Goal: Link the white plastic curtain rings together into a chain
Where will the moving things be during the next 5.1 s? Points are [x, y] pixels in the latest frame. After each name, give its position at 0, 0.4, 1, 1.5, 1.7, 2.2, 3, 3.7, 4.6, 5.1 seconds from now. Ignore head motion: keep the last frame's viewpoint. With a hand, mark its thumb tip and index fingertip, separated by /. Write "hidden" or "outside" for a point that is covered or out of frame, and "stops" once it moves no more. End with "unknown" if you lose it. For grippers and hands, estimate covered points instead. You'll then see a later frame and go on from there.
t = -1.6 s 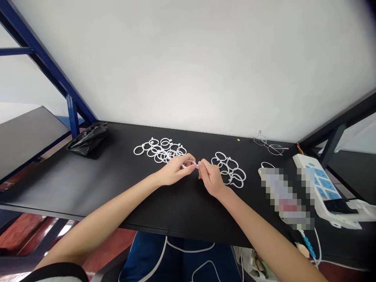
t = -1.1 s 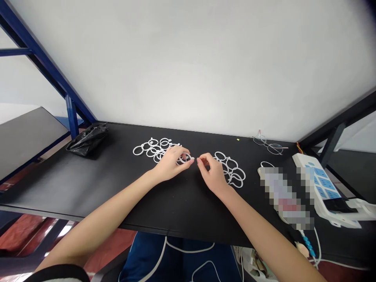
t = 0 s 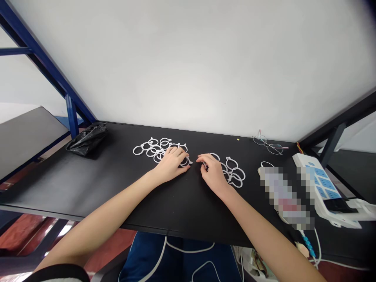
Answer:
white plastic curtain ring: hidden [206, 163] [198, 164] [197, 164] [195, 160] [195, 157] [195, 158] [194, 158] [190, 157] [190, 157]
left hand: [189, 166]/[189, 158] [191, 168]/[191, 155] [195, 170]/[199, 158] [197, 171]/[195, 166] [195, 166]/[191, 165] [193, 161]/[191, 161] [193, 163]/[190, 163] [192, 162]/[189, 164] [191, 161]/[187, 160] [189, 163]/[188, 160]
right hand: [205, 165]/[196, 163] [202, 160]/[199, 161] [200, 158]/[205, 157] [201, 154]/[203, 156] [201, 155]/[200, 154] [202, 153]/[200, 152] [202, 154]/[200, 154] [202, 154]/[201, 155] [204, 156]/[207, 149] [201, 165]/[193, 158]

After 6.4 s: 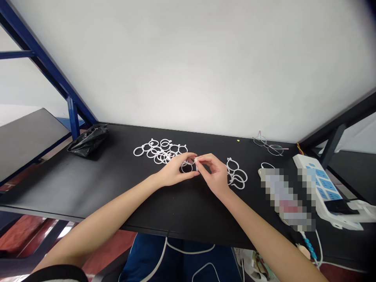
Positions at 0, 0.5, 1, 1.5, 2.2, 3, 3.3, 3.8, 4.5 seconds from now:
white plastic curtain ring: [193, 164] [193, 163] [193, 162] [189, 157] [188, 159] [187, 162] [188, 161] [185, 158] [184, 160]
left hand: [197, 174]/[198, 157] [195, 168]/[198, 159] [196, 170]/[197, 159] [194, 161]/[194, 155] [193, 158]/[195, 162] [193, 159]/[193, 167] [193, 160]/[195, 166] [194, 163]/[188, 155] [191, 167]/[189, 158]
right hand: [197, 163]/[196, 162] [198, 163]/[197, 162] [198, 162]/[200, 161] [197, 160]/[201, 159] [198, 160]/[200, 172] [198, 165]/[200, 178] [199, 163]/[200, 177] [195, 167]/[203, 176] [196, 165]/[197, 170]

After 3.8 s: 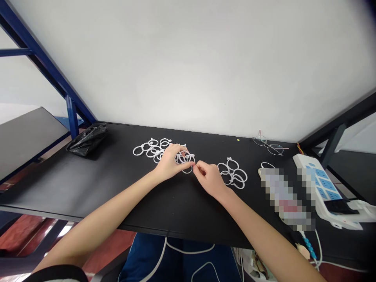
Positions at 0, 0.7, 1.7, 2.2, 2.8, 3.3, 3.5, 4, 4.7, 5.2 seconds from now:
white plastic curtain ring: hidden hidden [222, 165] [220, 158] [215, 152] [201, 159] [201, 156] [200, 159] [208, 158] [212, 159]
white plastic curtain ring: hidden hidden hidden [217, 167] [215, 160] [199, 167] [198, 162] [199, 166] [203, 165] [207, 167]
left hand: [194, 162]/[188, 154] [190, 167]/[189, 157] [191, 162]/[192, 157] [192, 165]/[194, 161] [196, 168]/[199, 161] [200, 167]/[198, 171] [192, 163]/[197, 165] [202, 167]/[199, 173] [203, 177]/[203, 174] [203, 176]/[205, 177]
right hand: [195, 166]/[203, 176] [196, 165]/[197, 170] [223, 165]/[219, 161] [224, 156]/[226, 156] [216, 153]/[224, 156] [200, 162]/[211, 163] [204, 154]/[211, 161] [200, 162]/[212, 165] [206, 153]/[216, 165] [212, 153]/[222, 164]

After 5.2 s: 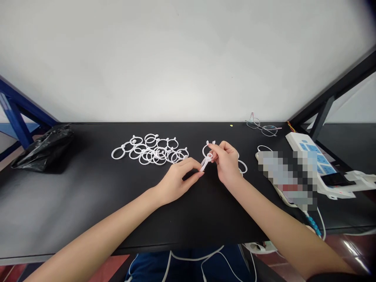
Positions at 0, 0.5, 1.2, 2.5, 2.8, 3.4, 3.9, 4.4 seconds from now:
white plastic curtain ring: [209, 151] [216, 152] [221, 143] [180, 170] [179, 170] [180, 174] [180, 172] [180, 163]
white plastic curtain ring: [206, 162] [201, 169] [210, 164] [212, 158] [212, 158] [212, 158] [212, 158] [219, 160]
left hand: [201, 173]/[204, 173] [204, 177]/[201, 181] [213, 170]/[207, 173] [186, 178]/[181, 174] [187, 176]/[179, 174] [188, 179]/[180, 176] [187, 176]/[183, 174] [183, 169]/[176, 160]
right hand: [208, 144]/[221, 155] [212, 139]/[229, 152] [232, 129]/[233, 140] [185, 173]/[181, 168] [186, 171]/[182, 165] [186, 174]/[179, 172] [186, 173]/[180, 172] [218, 153]/[220, 149]

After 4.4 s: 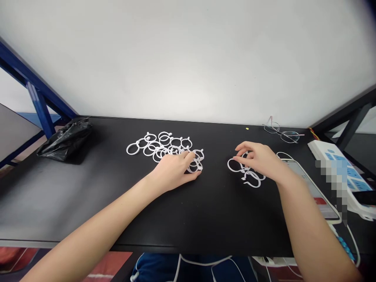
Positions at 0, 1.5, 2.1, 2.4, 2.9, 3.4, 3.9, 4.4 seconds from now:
white plastic curtain ring: [236, 164] [208, 166] [207, 165] [201, 159] [197, 160] [198, 164] [201, 178] [200, 178]
left hand: [198, 171]/[190, 161] [202, 168]/[198, 154] [207, 172]/[200, 170] [205, 165]/[195, 169] [203, 165]/[201, 151] [206, 167]/[204, 164] [216, 183]/[208, 181] [213, 178]/[205, 187]
right hand: [235, 158]/[237, 153] [209, 158]/[208, 161] [211, 159]/[210, 159] [211, 160]/[209, 158] [209, 163]/[206, 161] [211, 165]/[216, 178] [217, 175]/[215, 188] [216, 178]/[224, 194]

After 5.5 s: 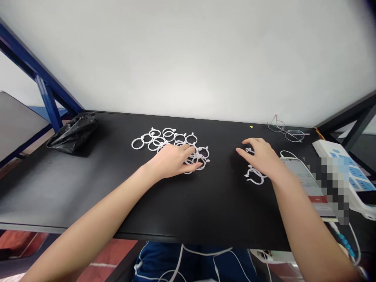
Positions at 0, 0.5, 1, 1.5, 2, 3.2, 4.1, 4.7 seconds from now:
white plastic curtain ring: [251, 154] [244, 157] [238, 160] [221, 151] [210, 157] [205, 157] [205, 156] [203, 159]
left hand: [200, 163]/[189, 156] [192, 159]/[189, 152] [195, 158]/[189, 150] [205, 165]/[203, 160] [208, 164]/[212, 155] [209, 171]/[211, 155] [205, 162]/[203, 158] [208, 165]/[206, 164]
right hand: [239, 148]/[242, 144] [237, 155]/[237, 151] [225, 154]/[225, 153] [225, 157]/[224, 146] [215, 165]/[215, 156] [214, 162]/[215, 161] [209, 163]/[210, 168] [213, 166]/[213, 173]

